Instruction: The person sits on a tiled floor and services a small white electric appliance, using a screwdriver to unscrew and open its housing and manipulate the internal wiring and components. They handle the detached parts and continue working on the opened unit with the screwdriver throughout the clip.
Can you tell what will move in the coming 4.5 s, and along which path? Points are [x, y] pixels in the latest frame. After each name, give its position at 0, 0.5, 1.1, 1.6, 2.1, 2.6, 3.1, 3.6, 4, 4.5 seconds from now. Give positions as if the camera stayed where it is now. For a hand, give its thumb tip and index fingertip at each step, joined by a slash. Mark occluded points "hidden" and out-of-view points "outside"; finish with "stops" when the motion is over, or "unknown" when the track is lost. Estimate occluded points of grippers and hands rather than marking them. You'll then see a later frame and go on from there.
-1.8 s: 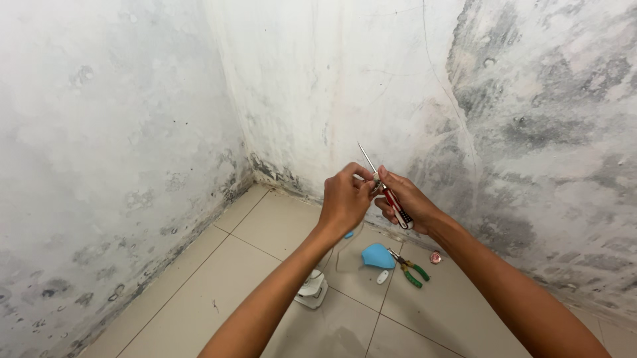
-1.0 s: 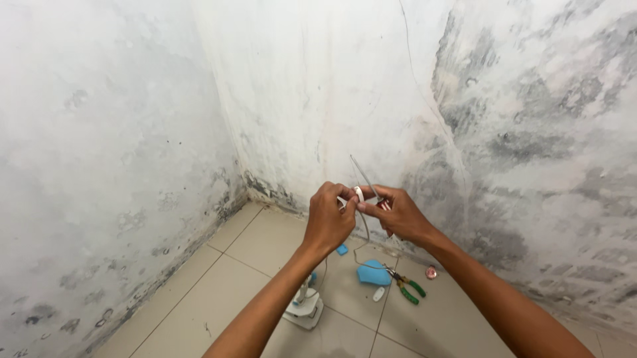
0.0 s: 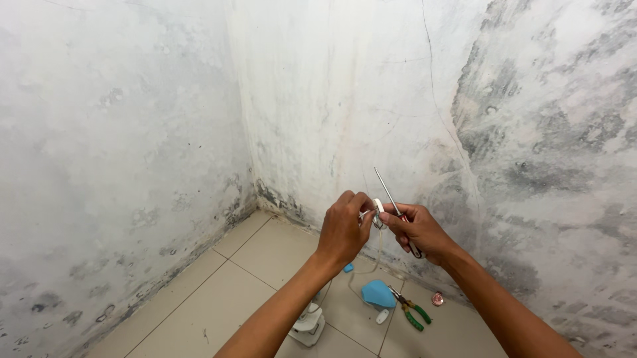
red-handled screwdriver: [398, 213] [397, 213] [397, 208] [396, 207] [392, 204] [386, 208] stops
white inline switch with cord: [378, 209] [377, 210] [375, 205] [372, 201] [371, 197] [364, 200] stops
left hand: [373, 213]/[367, 209] [369, 208]/[367, 211] [370, 204]/[365, 206] [367, 202]/[364, 204] [365, 200]/[362, 201] [359, 199]/[355, 198] stops
right hand: [381, 214]/[373, 213] [380, 214]/[372, 214] [378, 214]/[373, 205] [375, 210]/[372, 201] [372, 203]/[369, 198] [368, 204]/[362, 206] [368, 205]/[360, 210] [371, 202]/[366, 213] stops

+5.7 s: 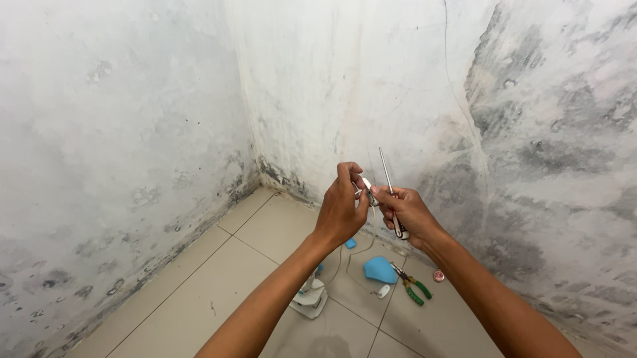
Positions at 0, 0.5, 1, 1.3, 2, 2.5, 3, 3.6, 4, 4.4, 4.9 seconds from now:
red-handled screwdriver: [391, 194] [393, 193] [400, 188] [404, 179] [400, 174] [396, 179] [391, 181] [393, 190] [389, 196] stops
white inline switch with cord: [368, 188] [371, 187] [380, 178] [385, 170] [379, 167] [374, 175] [368, 183] [359, 192] stops
left hand: [366, 191]/[356, 170] [365, 190]/[356, 173] [352, 185]/[349, 174] [355, 191]/[355, 182] [346, 185]/[352, 180] [355, 198]/[358, 202] [360, 201]/[363, 210] [361, 205]/[364, 208] [363, 201]/[363, 199] stops
right hand: [374, 188]/[373, 200] [377, 184]/[376, 200] [384, 180]/[378, 189] [390, 174]/[380, 174] [379, 172]/[378, 168] [376, 182]/[377, 175] [371, 189]/[372, 183] [371, 197]/[378, 201] [372, 202]/[372, 208] stops

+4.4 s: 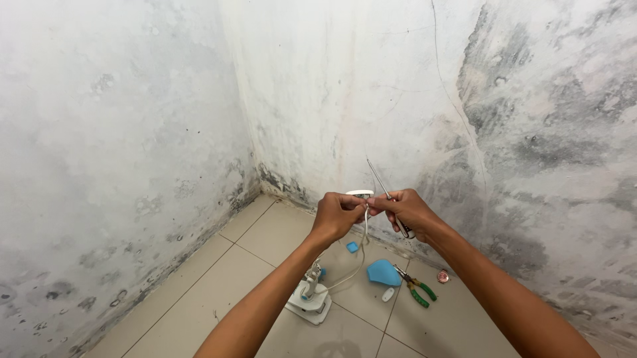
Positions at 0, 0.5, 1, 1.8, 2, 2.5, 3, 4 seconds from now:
white inline switch with cord: [360, 193] [359, 192] [357, 188] [375, 189] [380, 194] [372, 202] [366, 230] [369, 235]
left hand: [364, 207]/[366, 206] [366, 205]/[366, 204] [359, 203]/[364, 198] [361, 196]/[355, 182] [361, 194]/[355, 183] [364, 205]/[358, 188] [356, 206]/[356, 190] [365, 215]/[360, 193]
right hand: [370, 201]/[372, 210] [369, 200]/[371, 210] [370, 198]/[368, 207] [368, 200]/[376, 215] [368, 203]/[373, 214] [366, 201]/[363, 194] [369, 210]/[373, 216] [368, 212]/[372, 215]

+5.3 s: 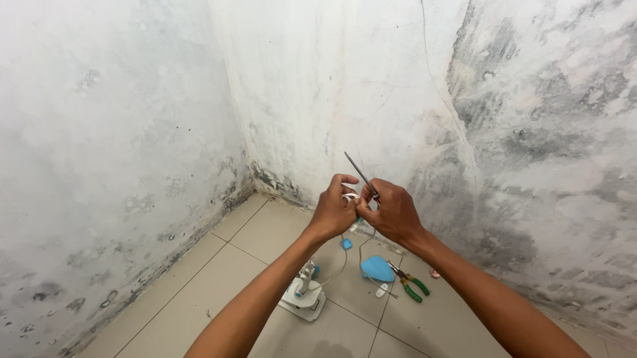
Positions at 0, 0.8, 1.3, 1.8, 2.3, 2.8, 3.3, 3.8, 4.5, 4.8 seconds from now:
red-handled screwdriver: [372, 190] [378, 192] [374, 193] [369, 193] [383, 186] [371, 195] [369, 195] [383, 184] [373, 172] [368, 185]
white inline switch with cord: [358, 222] [358, 223] [361, 222] [359, 221] [364, 218] [363, 205] [354, 223] [378, 213] [360, 186] [367, 209]
left hand: [357, 200]/[353, 183] [358, 200]/[356, 202] [358, 200]/[357, 204] [356, 200]/[357, 206] [352, 200]/[360, 203] [356, 194]/[356, 203] [353, 201]/[354, 198] [366, 196]/[365, 203] [358, 174]/[354, 180] [352, 202]/[347, 204]
right hand: [359, 200]/[370, 201] [360, 205]/[366, 205] [363, 203]/[365, 205] [361, 199]/[363, 205] [365, 194]/[370, 196] [361, 203]/[365, 196] [361, 209]/[366, 205] [369, 197]/[374, 196] [360, 180]/[369, 184] [357, 203]/[362, 198]

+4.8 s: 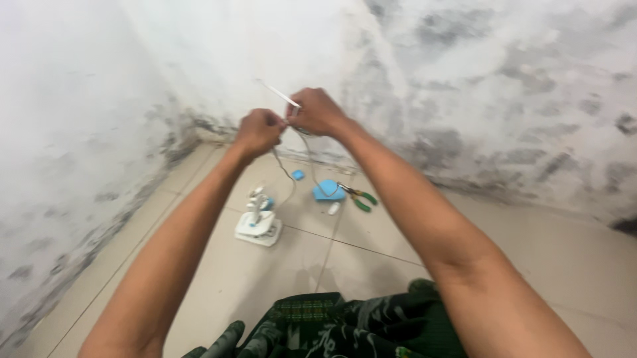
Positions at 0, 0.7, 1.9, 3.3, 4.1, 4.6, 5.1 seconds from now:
red-handled screwdriver: [293, 102] [297, 109] [319, 96] [330, 105] [336, 105] [320, 107] [315, 112]
white inline switch with cord: [300, 129] [301, 138] [302, 99] [316, 105] [322, 110] [314, 140] [319, 148]
left hand: [284, 125]/[281, 129] [285, 126]/[284, 129] [264, 94]/[275, 102] [298, 116]/[293, 108] [302, 115]/[310, 123] [300, 117]/[302, 132] [301, 123]/[301, 130]
right hand: [285, 123]/[291, 118] [292, 115]/[298, 115] [296, 104]/[299, 105] [306, 114]/[314, 102] [313, 113]/[317, 108] [305, 120]/[306, 114] [307, 122]/[311, 120]

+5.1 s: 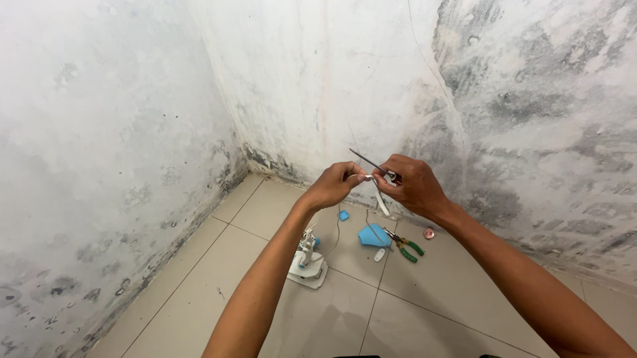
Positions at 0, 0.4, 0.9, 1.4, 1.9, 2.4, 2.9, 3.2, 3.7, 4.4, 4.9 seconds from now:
red-handled screwdriver: [384, 171] [379, 182] [384, 180] [400, 178] [395, 174] [396, 171] [388, 171] [389, 170] [375, 172] [385, 155] [390, 140]
white inline switch with cord: [382, 204] [377, 211] [373, 213] [381, 209] [387, 202] [396, 206] [388, 191] [383, 190] [380, 193] [377, 197] [376, 170]
left hand: [365, 176]/[363, 182] [366, 184]/[364, 187] [372, 185]/[367, 183] [371, 182]/[367, 182] [368, 173]/[369, 171] [367, 177]/[372, 174] [363, 178]/[362, 180] [362, 180]/[362, 180] [367, 173]/[366, 184] [365, 166]/[358, 167] [358, 155]/[361, 160]
right hand: [375, 179]/[379, 177] [374, 189]/[378, 183] [377, 184]/[383, 182] [383, 176]/[379, 185] [376, 174]/[371, 186] [378, 176]/[376, 187] [375, 180]/[373, 185] [373, 181]/[372, 183] [372, 178]/[379, 182] [366, 162]/[367, 167] [366, 140]/[367, 148]

